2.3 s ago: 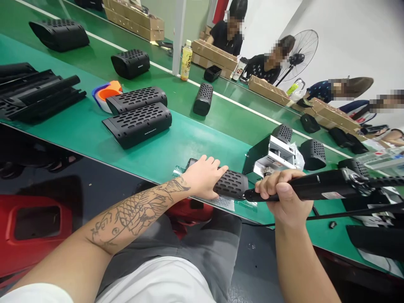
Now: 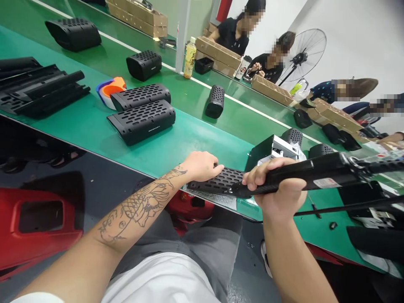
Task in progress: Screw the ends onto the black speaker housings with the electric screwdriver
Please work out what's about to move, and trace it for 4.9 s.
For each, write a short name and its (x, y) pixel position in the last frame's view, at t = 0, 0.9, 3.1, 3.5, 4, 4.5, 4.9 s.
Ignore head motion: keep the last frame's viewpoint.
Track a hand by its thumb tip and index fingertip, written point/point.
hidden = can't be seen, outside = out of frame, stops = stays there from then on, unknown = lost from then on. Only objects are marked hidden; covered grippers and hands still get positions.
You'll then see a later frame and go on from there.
black electric screwdriver: (303, 175) (286, 175) (282, 167) (323, 162) (364, 184) (378, 208) (396, 238)
black perforated speaker housing: (219, 181) (216, 180) (211, 180) (226, 156) (270, 114) (266, 126) (266, 126)
black perforated speaker housing: (215, 101) (215, 101) (215, 101) (215, 101) (215, 101) (277, 92) (225, 158)
left hand: (223, 166)/(214, 171) (223, 166)/(213, 171) (215, 173)/(217, 170) (206, 174)/(208, 148) (259, 131)/(249, 116) (238, 114)/(224, 106) (191, 171)/(197, 144)
right hand: (299, 182)/(270, 170) (251, 183)/(250, 178) (268, 170)/(252, 163) (314, 147)/(308, 160) (366, 177)/(344, 175) unknown

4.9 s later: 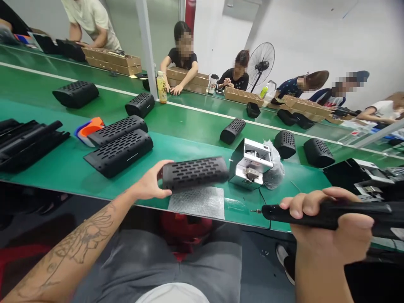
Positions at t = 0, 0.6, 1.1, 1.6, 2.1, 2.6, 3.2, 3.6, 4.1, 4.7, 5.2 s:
black electric screwdriver: (331, 215) (279, 200) (267, 191) (263, 189) (290, 166) (284, 165) (233, 186) (228, 187) (267, 171) (279, 168) (194, 180)
black perforated speaker housing: (194, 172) (196, 197) (197, 195) (197, 196) (197, 196) (196, 195) (189, 196) (188, 196) (193, 195) (192, 194) (178, 196)
left hand: (172, 190)/(175, 162) (174, 211)/(183, 180) (175, 211)/(183, 180) (175, 212)/(184, 179) (178, 213)/(181, 179) (180, 214)/(182, 180) (181, 214)/(184, 180) (182, 214)/(184, 181) (183, 213)/(183, 180) stops
right hand: (364, 216)/(327, 195) (268, 197)/(260, 191) (248, 190)/(252, 191) (248, 193)/(251, 193) (275, 160)/(270, 162) (274, 154)/(272, 164) (216, 187)/(220, 186) (204, 192)/(214, 192) (251, 161)/(251, 166) (266, 156)/(269, 166) (172, 185)/(186, 180)

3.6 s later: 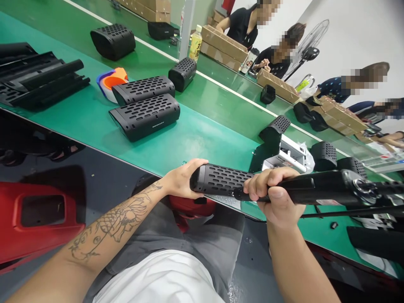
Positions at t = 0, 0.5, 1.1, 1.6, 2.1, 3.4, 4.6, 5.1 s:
black electric screwdriver: (306, 189) (346, 180) (353, 179) (281, 172) (267, 171) (381, 200) (321, 184) (334, 163)
left hand: (201, 195)/(209, 163) (202, 194)/(209, 162) (203, 194)/(210, 161) (205, 196)/(211, 162) (205, 196)/(210, 163) (226, 192)/(234, 162) (227, 190)/(233, 161) (240, 184)/(234, 161)
right hand: (270, 187)/(270, 187) (330, 164)/(315, 168) (342, 162)/(333, 173) (253, 172)/(248, 167) (223, 177)/(232, 179) (372, 186)/(344, 183) (291, 181)/(289, 182) (324, 146)/(319, 157)

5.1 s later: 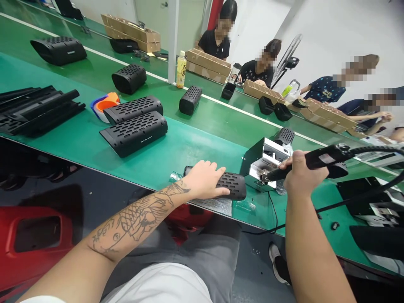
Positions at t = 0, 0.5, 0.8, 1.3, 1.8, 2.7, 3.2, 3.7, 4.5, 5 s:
black electric screwdriver: (309, 162) (308, 190) (272, 177) (263, 176) (315, 159) (240, 162) (224, 163) (290, 164) (334, 188) (342, 203)
black perforated speaker housing: (217, 183) (213, 185) (210, 186) (210, 186) (214, 185) (206, 187) (201, 187) (211, 186) (243, 119) (245, 127)
black perforated speaker housing: (190, 99) (190, 99) (190, 99) (190, 99) (190, 99) (190, 99) (190, 99) (190, 99) (190, 99) (233, 100)
left hand: (228, 190)/(222, 167) (219, 173)/(208, 174) (220, 174)/(209, 174) (220, 173)/(209, 175) (218, 172)/(208, 174) (210, 177)/(210, 177) (210, 176)/(214, 170) (204, 177)/(205, 172) (237, 129)/(230, 115) (209, 117)/(200, 111)
right hand: (298, 147)/(297, 157) (311, 181)/(297, 177) (243, 171)/(248, 173) (227, 179)/(236, 182) (295, 145)/(297, 152) (213, 169)/(215, 160) (185, 172)/(201, 172) (265, 151)/(260, 158) (334, 180)/(327, 182) (347, 195)/(336, 192)

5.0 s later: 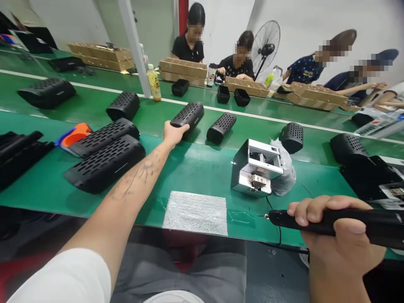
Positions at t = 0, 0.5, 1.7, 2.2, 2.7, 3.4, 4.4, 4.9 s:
black electric screwdriver: (338, 224) outside (289, 256) (322, 186) (322, 195) (236, 224) (297, 170) (219, 278)
black perforated speaker housing: (187, 117) (198, 212) (200, 211) (202, 202) stops
left hand: (187, 127)/(177, 122) (166, 229)/(177, 192) (170, 230)/(178, 191) (175, 224)/(178, 188) (181, 226)/(178, 184) (182, 226)/(180, 189) (184, 226)/(180, 189) (186, 227)/(182, 189)
right hand: (342, 214)/(329, 206) outside/(326, 267) (252, 253)/(258, 243) (303, 169)/(303, 177) (295, 177)/(295, 187) (199, 226)/(213, 220) (279, 156)/(278, 168) (183, 278)/(200, 230)

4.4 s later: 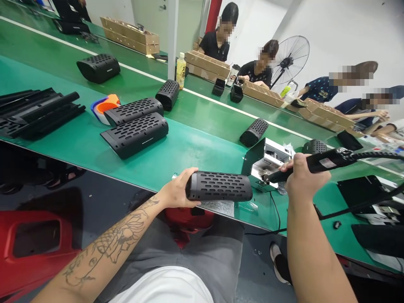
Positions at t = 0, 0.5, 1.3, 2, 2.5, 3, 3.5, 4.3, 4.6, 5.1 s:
black electric screwdriver: (312, 164) (291, 184) (238, 178) (315, 162) (320, 169) (320, 197) (298, 186) (310, 164) (336, 177) (276, 181)
left hand: (197, 202)/(199, 169) (199, 203)/(201, 170) (202, 205)/(202, 171) (208, 226)/(194, 197) (208, 194)/(225, 172) (207, 198)/(216, 170) (207, 198)/(216, 171) (213, 203)/(218, 173) (195, 201)/(204, 169) (195, 200)/(201, 171)
right hand: (299, 151)/(294, 162) (268, 181)/(258, 173) (199, 187)/(211, 185) (292, 152)/(284, 158) (304, 156)/(301, 166) (303, 191)/(294, 188) (270, 184)/(275, 188) (296, 150)/(296, 161) (317, 162)/(310, 173) (247, 178)/(250, 179)

